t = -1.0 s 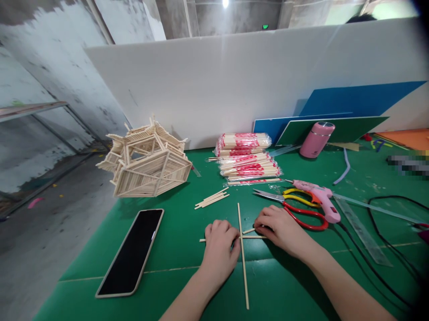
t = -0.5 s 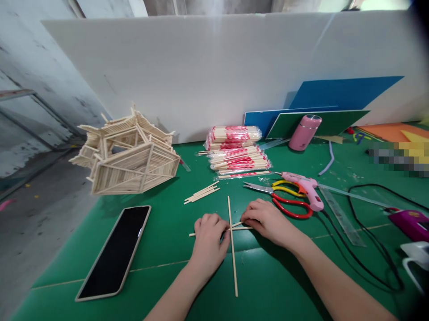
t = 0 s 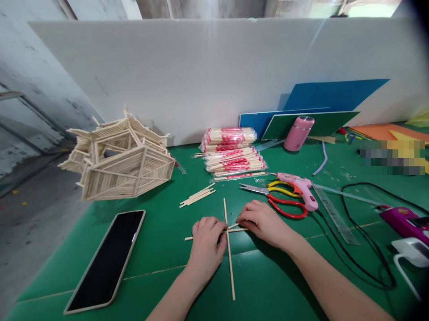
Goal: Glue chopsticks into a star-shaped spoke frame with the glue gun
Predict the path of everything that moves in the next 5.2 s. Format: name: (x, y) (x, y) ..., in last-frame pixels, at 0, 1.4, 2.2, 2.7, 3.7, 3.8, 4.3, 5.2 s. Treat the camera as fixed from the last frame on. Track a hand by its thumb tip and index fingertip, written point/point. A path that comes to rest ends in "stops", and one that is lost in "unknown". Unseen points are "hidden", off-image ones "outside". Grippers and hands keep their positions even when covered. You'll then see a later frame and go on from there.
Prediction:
short chopstick piece: (240, 223) (236, 218) (239, 216) (239, 216) (239, 214) (240, 214) (238, 220) (246, 214)
right hand: (241, 222)/(238, 224) (237, 219)/(232, 220) (253, 230)/(252, 232) (255, 233)/(256, 236) (267, 206)/(261, 205) (266, 206)/(260, 201) (244, 215)/(236, 217) (248, 215)/(246, 218)

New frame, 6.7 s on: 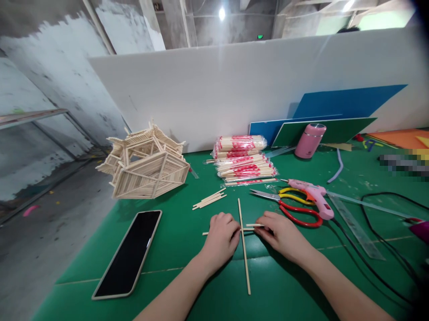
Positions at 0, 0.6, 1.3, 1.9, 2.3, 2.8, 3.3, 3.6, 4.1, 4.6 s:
short chopstick piece: (261, 226) (264, 227) (260, 240) (259, 242) (260, 244) (259, 243) (260, 242) (260, 241) (256, 243) (256, 241)
right hand: (257, 228)/(258, 234) (266, 225)/(261, 231) (261, 240)/(264, 241) (262, 241)/(265, 245) (263, 243)/(266, 247) (262, 243)/(264, 247) (261, 241)/(264, 245) (261, 241)/(264, 243) (259, 241)/(260, 245) (256, 238)/(259, 242)

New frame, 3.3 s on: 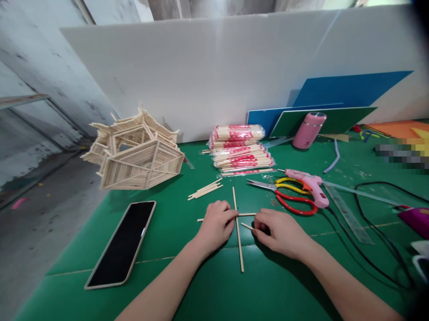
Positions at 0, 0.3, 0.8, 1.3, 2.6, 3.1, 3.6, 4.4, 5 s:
right hand: (257, 230)/(260, 234) (256, 230)/(259, 232) (254, 231)/(255, 234) (252, 227)/(254, 231) (249, 224)/(252, 228) (248, 224)/(252, 229) (247, 229)/(252, 231) (250, 223)/(253, 227) (297, 187)/(296, 184)

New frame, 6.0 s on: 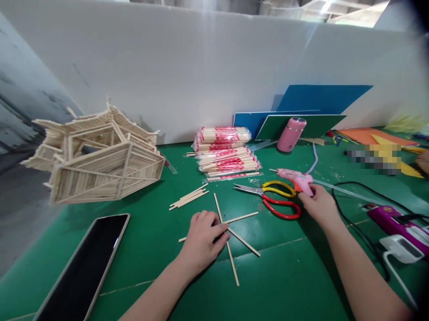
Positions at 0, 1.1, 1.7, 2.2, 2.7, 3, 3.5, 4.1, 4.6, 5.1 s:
cross of two long chopsticks: (223, 224) (223, 227) (223, 226) (220, 224) (218, 222) (215, 218) (211, 215) stops
pink hot glue gun: hidden (278, 180) (271, 192) (265, 198) (265, 203) (262, 208) (261, 207) (255, 211) stops
left hand: (228, 233)/(230, 230) (228, 238)/(231, 233) (221, 231)/(225, 230) (216, 226)/(220, 230) (214, 223)/(216, 227) (211, 220)/(213, 225) (209, 216)/(214, 218) stops

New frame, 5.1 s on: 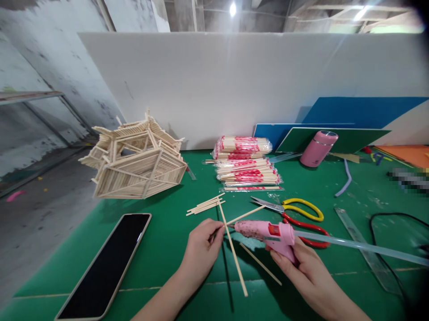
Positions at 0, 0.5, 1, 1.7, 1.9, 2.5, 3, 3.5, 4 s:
right hand: (276, 257)/(267, 244) (276, 257)/(266, 243) (277, 255)/(268, 242) (276, 256)/(270, 248) (276, 255)/(269, 245) (276, 257)/(271, 251) (276, 258)/(271, 250) (276, 256)/(271, 250) (278, 256)/(274, 256)

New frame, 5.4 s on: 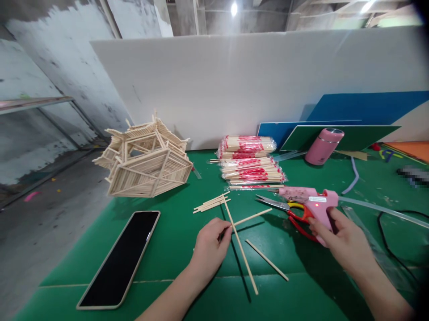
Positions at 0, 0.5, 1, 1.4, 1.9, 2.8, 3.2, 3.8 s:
cross of two long chopsticks: (233, 226) (233, 229) (234, 229) (234, 230) (237, 234) stops
short chopstick piece: (267, 259) (267, 259) (267, 259) (267, 259) (264, 251) (254, 246) stops
left hand: (231, 228)/(236, 231) (232, 230)/(235, 233) (232, 231)/(234, 235) (232, 231)/(235, 236) (234, 237)/(239, 237) (235, 236)/(241, 238) (235, 236)/(241, 238) (235, 235)/(240, 234)
right hand: (308, 220)/(315, 221) (324, 211)/(325, 209) (327, 210)/(328, 208) (291, 236)/(289, 231) (265, 250)/(265, 255) (257, 243)/(257, 249) (256, 239)/(257, 244) (256, 243)/(255, 249)

